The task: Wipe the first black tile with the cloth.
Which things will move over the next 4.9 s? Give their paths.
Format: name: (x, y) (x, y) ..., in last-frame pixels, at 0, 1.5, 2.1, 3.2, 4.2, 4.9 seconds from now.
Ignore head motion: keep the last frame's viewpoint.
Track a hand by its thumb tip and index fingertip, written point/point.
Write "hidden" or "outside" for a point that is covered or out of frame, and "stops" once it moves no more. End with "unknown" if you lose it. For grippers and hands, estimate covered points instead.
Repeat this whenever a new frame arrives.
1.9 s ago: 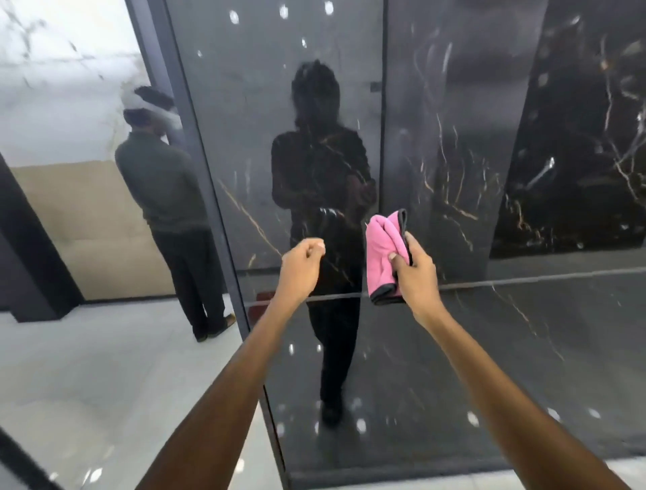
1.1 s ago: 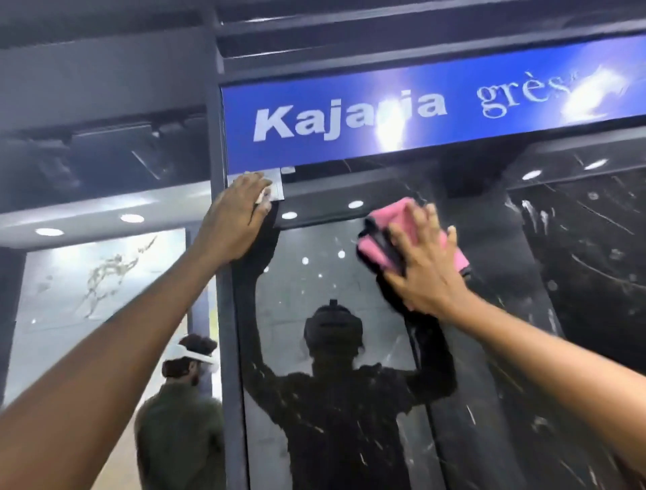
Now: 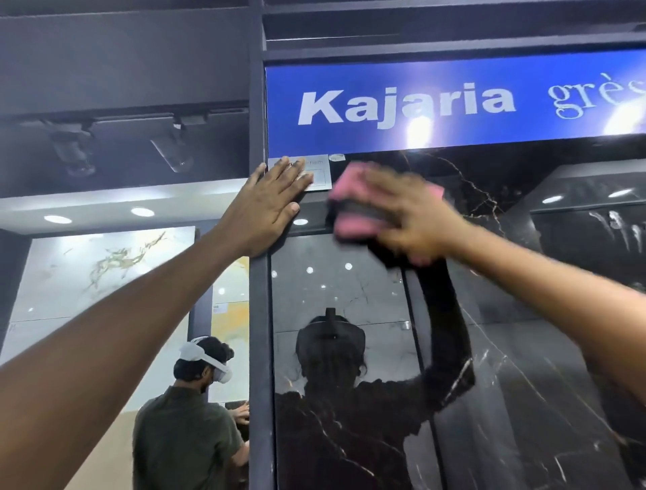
pink cloth with black trim: (380, 206) (394, 243) (395, 253) outside outside outside
left hand: (296, 201)/(305, 170) (319, 257)/(333, 224) (316, 253)/(331, 224) (319, 324)/(314, 280) (323, 397)/(314, 343) (329, 476)/(314, 412)
right hand: (375, 220)/(350, 172) (391, 272)/(366, 226) (381, 292)/(365, 235) outside outside outside

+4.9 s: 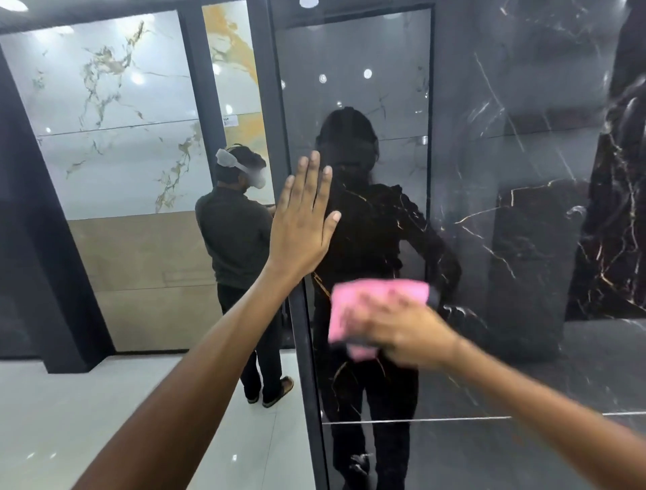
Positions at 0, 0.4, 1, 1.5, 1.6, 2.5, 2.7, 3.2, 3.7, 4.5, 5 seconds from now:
pink cloth with black trim: (376, 314) (374, 404) (386, 337) (426, 335) (428, 329) (489, 322) (487, 275) (489, 158) (556, 41) (460, 46) outside
left hand: (333, 203)/(321, 160) (326, 207)/(316, 168) (325, 213)/(315, 177) (345, 266)/(324, 236) (346, 267)/(325, 237) (363, 290)/(339, 263) (364, 291)/(341, 264) (353, 142)/(331, 101) (353, 153)/(331, 112) (345, 155)/(331, 111) outside
right hand: (383, 336)/(345, 325) (396, 424)/(358, 417) (387, 362)/(353, 347) (423, 361)/(395, 335) (421, 355)/(395, 324) (481, 333)/(464, 298) (458, 323)/(447, 286) (466, 188)/(472, 133) (503, 97)/(517, 23) (454, 65)/(426, 10) outside

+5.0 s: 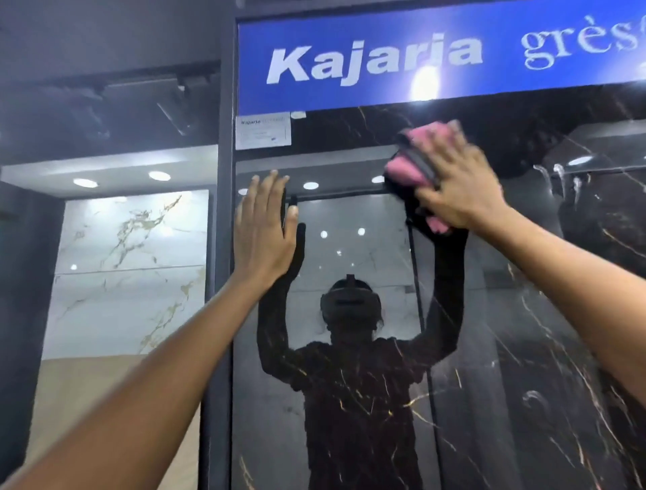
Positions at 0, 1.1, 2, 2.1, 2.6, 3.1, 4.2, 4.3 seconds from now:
pink cloth with black trim: (429, 170) (425, 128) (425, 202) (404, 224) (413, 160) (455, 264) (488, 237) (492, 212)
left hand: (289, 206)/(282, 179) (290, 202)/(275, 171) (319, 177)/(305, 152) (341, 178)/(328, 153) (352, 198)/(335, 169) (350, 209)/(333, 179) (381, 294)/(360, 259) (381, 295)/(360, 260)
right hand: (421, 185)/(417, 129) (375, 138)/(385, 93) (401, 226)/(402, 180) (409, 242)/(394, 193) (408, 182)/(380, 141) (464, 274)/(420, 240) (474, 260)/(448, 218) (471, 248)/(453, 201)

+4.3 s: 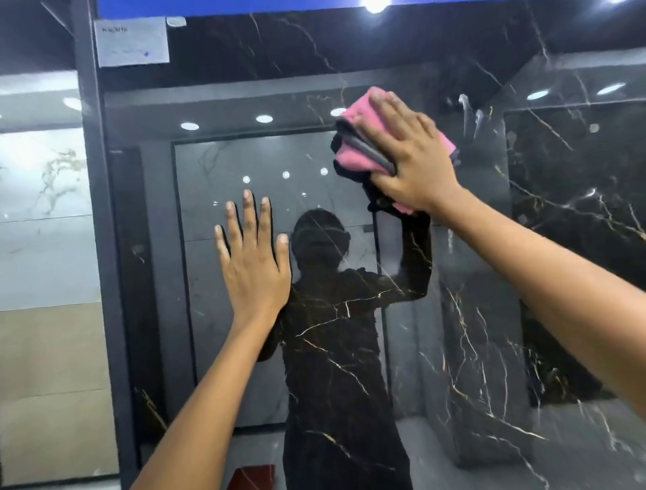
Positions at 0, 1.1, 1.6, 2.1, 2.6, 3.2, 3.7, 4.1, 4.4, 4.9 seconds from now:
pink cloth with black trim: (390, 144) (396, 296) (410, 296) (389, 327) (418, 387) (358, 465) outside (434, 348) outside outside
left hand: (278, 233)/(257, 197) (284, 380)/(264, 346) (284, 382)/(266, 346) (274, 389)/(263, 351) (267, 473)/(252, 433) (266, 473)/(252, 434) (268, 469)/(255, 429) (332, 437)/(320, 398) (361, 452)/(351, 413) (362, 456)/(352, 415)
right hand: (369, 184)/(353, 132) (381, 322)/(366, 282) (390, 348)/(377, 307) (373, 362)/(358, 316) (402, 441)/(378, 397) outside outside (419, 383)/(401, 336) outside outside

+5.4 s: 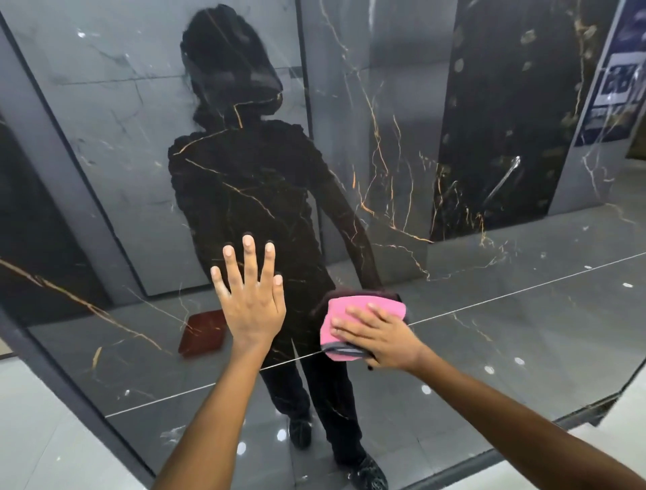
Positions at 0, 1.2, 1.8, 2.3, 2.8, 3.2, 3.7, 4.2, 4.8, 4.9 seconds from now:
pink cloth with black trim: (359, 325) outside outside outside outside outside outside outside outside outside
left hand: (272, 274)/(258, 243) (227, 102)/(183, 40) (223, 93)/(186, 42) outside outside outside outside outside outside outside
right hand: (354, 330)/(329, 306) (395, 9)/outside (351, 67)/outside (354, 5)/outside outside outside outside outside outside outside

